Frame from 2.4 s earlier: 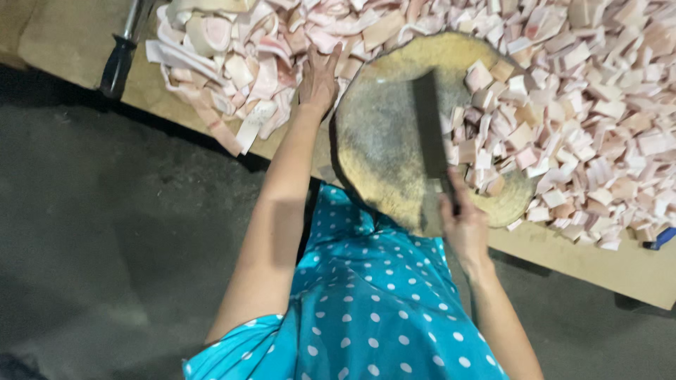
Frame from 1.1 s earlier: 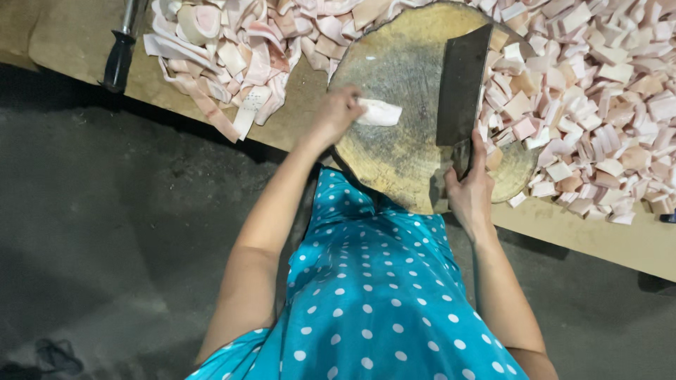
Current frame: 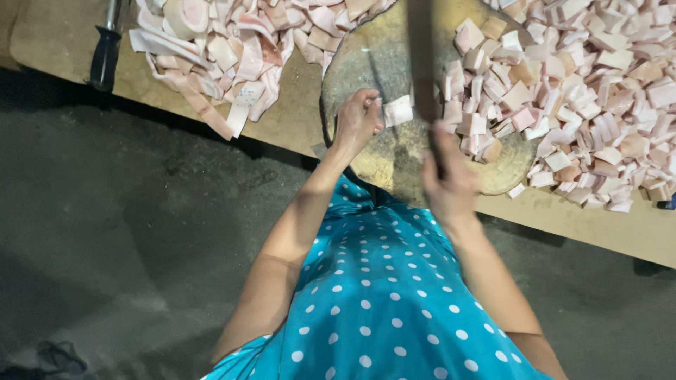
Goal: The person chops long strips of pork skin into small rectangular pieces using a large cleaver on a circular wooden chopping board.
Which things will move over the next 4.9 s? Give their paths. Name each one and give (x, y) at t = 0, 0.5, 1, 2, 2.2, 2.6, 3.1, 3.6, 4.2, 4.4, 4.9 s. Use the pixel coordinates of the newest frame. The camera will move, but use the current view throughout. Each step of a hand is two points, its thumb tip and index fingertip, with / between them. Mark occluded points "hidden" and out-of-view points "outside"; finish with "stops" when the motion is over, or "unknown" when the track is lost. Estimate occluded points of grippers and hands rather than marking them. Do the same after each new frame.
large cleaver: (423, 72) (436, 66) (416, 68) (347, 30) (365, 45) (399, 54) (399, 52) (396, 47) (377, 54) (388, 41) (412, 80)
bunch of pork skin strips: hidden hidden outside (278, 54) (280, 74) (270, 79) stops
long white pork skin strip: hidden hidden hidden hidden hidden (144, 41) (308, 13) (349, 55) stops
handful of pork skin strips: hidden hidden hidden hidden hidden hidden (161, 82) (161, 82) (204, 12) (242, 7) (281, 26)
left hand: (376, 105)/(376, 97) (369, 107)/(376, 96) outside (326, 60)/(306, 8) (321, 76)/(308, 43) (174, 36)/(142, 45) (304, 26)/outside (208, 68)/(189, 72) (230, 16)/outside (283, 14)/outside (335, 31)/outside
right hand: (428, 155)/(440, 126) (440, 156)/(459, 121) (428, 137)/(437, 109) (375, 106)/(382, 68) (390, 119)/(399, 82) (411, 127)/(424, 92) (409, 119)/(424, 84) (405, 120)/(418, 84) (390, 132)/(395, 95) (399, 118)/(408, 80) (422, 153)/(436, 118)

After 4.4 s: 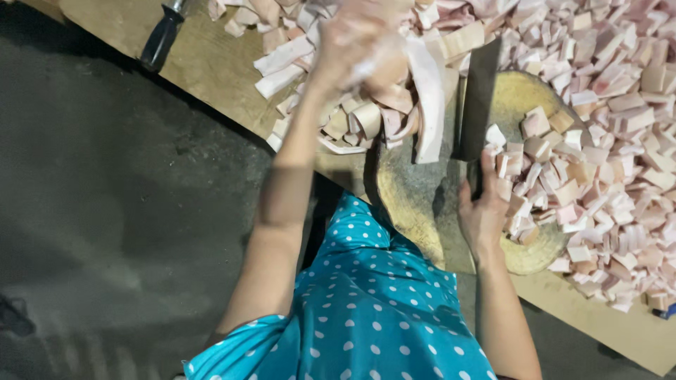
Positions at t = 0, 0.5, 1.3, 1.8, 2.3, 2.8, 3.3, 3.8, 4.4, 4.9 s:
large cleaver: (477, 109) (490, 152) (537, 170) (533, 170) (550, 169) (515, 158) (585, 175) (569, 169) (542, 158) (516, 156)
long white pork skin strip: (429, 100) (429, 100) (393, 63) (501, 144) (452, 159) (446, 157) (443, 164) (438, 164) (439, 162) (442, 159)
handful of pork skin strips: (375, 53) (411, 84) hidden hidden hidden hidden hidden hidden hidden hidden
left hand: (376, 51)/(376, 22) (423, 81)/(409, 40) (403, 32)/(405, 38) (444, 178)/(474, 159) (408, 167)/(426, 149) (412, 160)/(407, 149) (411, 160)/(402, 148) (416, 158)/(407, 148) (423, 159)/(413, 148) (429, 159)/(419, 149)
right hand: (465, 182)/(488, 152) (480, 223)/(505, 194) (517, 232)/(551, 206) (511, 235)/(545, 207) (529, 231)/(563, 210) (500, 227)/(525, 203) (537, 234)/(583, 219) (547, 230)/(582, 208) (527, 222)/(555, 198) (504, 223)/(529, 197)

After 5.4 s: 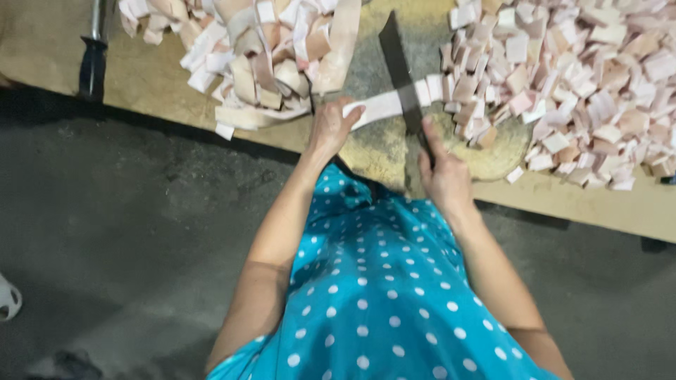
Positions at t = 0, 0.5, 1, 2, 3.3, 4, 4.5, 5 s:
large cleaver: (402, 80) (474, 65) (437, 69) (455, 59) (395, 100) (460, 86) (513, 64) (492, 57)
long white pork skin strip: (380, 107) (407, 95) (397, 100) (404, 104) hidden hidden hidden hidden
wide pork skin strip: (339, 46) (339, 46) (339, 46) (339, 46) (335, 40) (417, 75) (401, 108) (394, 110)
left hand: (360, 106)/(352, 101) (393, 92)/(387, 85) (382, 94)/(376, 87) (394, 102)/(389, 97) (337, 79)/(320, 54) (383, 92)/(384, 75) (368, 113)/(363, 107) (366, 113)/(361, 106)
right hand: (421, 151)/(429, 116) (478, 133)/(498, 98) (449, 140)/(463, 107) (446, 144)/(465, 112) (422, 166)/(433, 132) (464, 153)/(486, 114) (482, 151)/(514, 120) (479, 148)/(508, 113)

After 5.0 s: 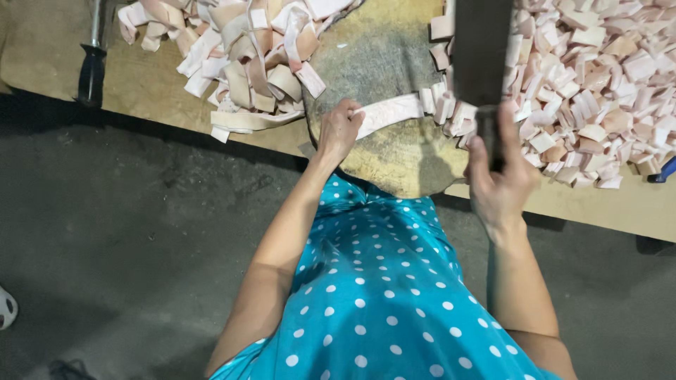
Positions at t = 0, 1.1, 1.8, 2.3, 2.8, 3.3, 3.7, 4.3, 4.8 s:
large cleaver: (482, 58) (411, 74) (425, 75) (398, 81) (428, 77) (383, 79) (420, 73) (434, 96) (431, 95)
wide pork skin strip: (388, 111) (379, 103) (381, 111) (384, 112) (382, 102) (376, 100) (378, 113) hidden hidden
narrow pork skin strip: hidden hidden hidden hidden hidden hidden hidden (284, 36) (387, 110)
left hand: (361, 114)/(356, 107) (365, 107)/(360, 100) (373, 104)/(370, 95) (379, 101)/(371, 93) (368, 98)/(369, 89) (372, 98)/(366, 93) (312, 102)/(320, 75) (293, 53)/(291, 60) (355, 101)/(356, 91)
right hand: (471, 147)/(498, 113) (431, 146)/(439, 112) (441, 154)/(453, 120) (417, 158)/(427, 123) (443, 157)/(459, 122) (411, 152)/(415, 116) (434, 158)/(450, 123) (450, 166)/(466, 134) (442, 171)/(460, 133)

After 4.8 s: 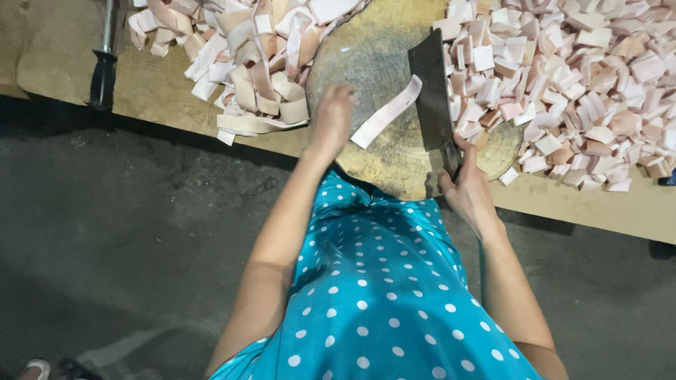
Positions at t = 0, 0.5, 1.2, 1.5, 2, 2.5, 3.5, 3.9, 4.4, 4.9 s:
large cleaver: (432, 97) (435, 96) (408, 74) (417, 63) (440, 63) (429, 67) (416, 105) (429, 97) (427, 87) (388, 84)
narrow pork skin strip: (388, 112) (392, 112) (363, 113) (370, 109) (374, 110) (371, 110) hidden hidden hidden hidden
short thin pork skin strip: hidden hidden hidden hidden hidden (296, 49) (296, 49) (294, 41) (378, 94) (365, 106)
left hand: (356, 102)/(357, 93) (367, 135)/(362, 123) (340, 120)/(337, 114) (348, 118)/(345, 112) (357, 115)/(356, 107) (359, 114)/(361, 107) (290, 41)/(287, 36) (300, 31)/(300, 30) (369, 111)/(368, 100) (353, 111)/(349, 108)
right hand: (443, 172)/(460, 134) (445, 162)/(463, 124) (431, 147)/(439, 108) (421, 144)/(436, 109) (434, 143)/(454, 111) (432, 154)/(450, 119) (440, 175)/(446, 142) (447, 173)/(461, 132) (441, 158)/(455, 121) (412, 145)/(418, 108)

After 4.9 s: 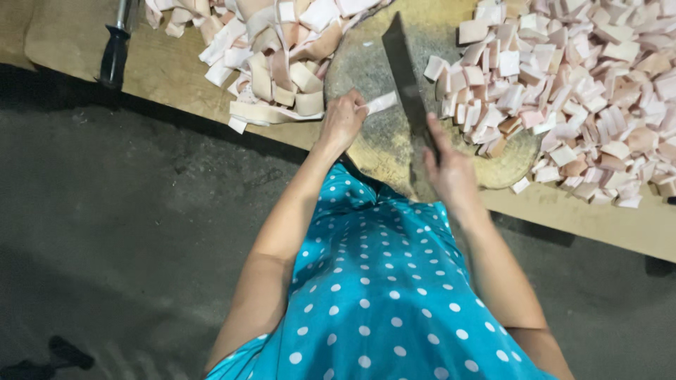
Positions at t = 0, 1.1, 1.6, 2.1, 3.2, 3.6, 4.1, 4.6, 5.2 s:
large cleaver: (406, 82) (374, 113) (451, 102) (450, 102) (423, 77) (403, 83) (409, 70) (452, 73) (426, 67)
ragged pink pork skin strip: (322, 42) (320, 42) (324, 38) (396, 96) (384, 116) (383, 111) (389, 108) (385, 113) (385, 113)
left hand: (365, 107)/(361, 105) (310, 65)/(302, 40) (312, 9)/(304, 15) (355, 74)/(354, 58) (366, 124)/(362, 113) (372, 119)/(367, 109) (382, 113)/(377, 103) (369, 102)/(370, 91) (356, 104)/(357, 95)
right hand: (425, 146)/(435, 109) (409, 182)/(414, 148) (462, 168)/(477, 136) (456, 174)/(476, 134) (441, 146)/(456, 114) (426, 156)/(435, 121) (429, 152)/(444, 123) (442, 156)/(467, 126) (436, 154)/(452, 120)

